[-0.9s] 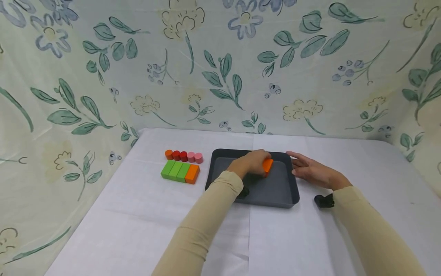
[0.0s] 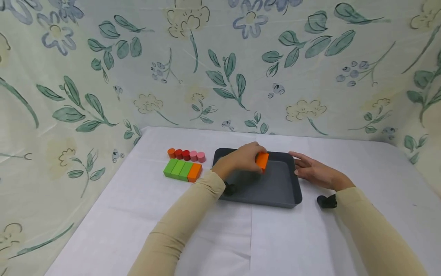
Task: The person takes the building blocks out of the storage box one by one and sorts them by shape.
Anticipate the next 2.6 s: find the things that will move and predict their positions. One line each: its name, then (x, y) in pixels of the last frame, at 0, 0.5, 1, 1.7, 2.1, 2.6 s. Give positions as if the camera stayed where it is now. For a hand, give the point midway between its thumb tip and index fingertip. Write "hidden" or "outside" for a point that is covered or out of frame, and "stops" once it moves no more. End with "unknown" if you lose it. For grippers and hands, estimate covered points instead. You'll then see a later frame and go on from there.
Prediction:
orange rectangular block: (262, 161) (238, 161) (198, 161) (155, 162) (157, 164) (161, 165)
left hand: (268, 163) (244, 163) (203, 162) (160, 162) (161, 164) (166, 165)

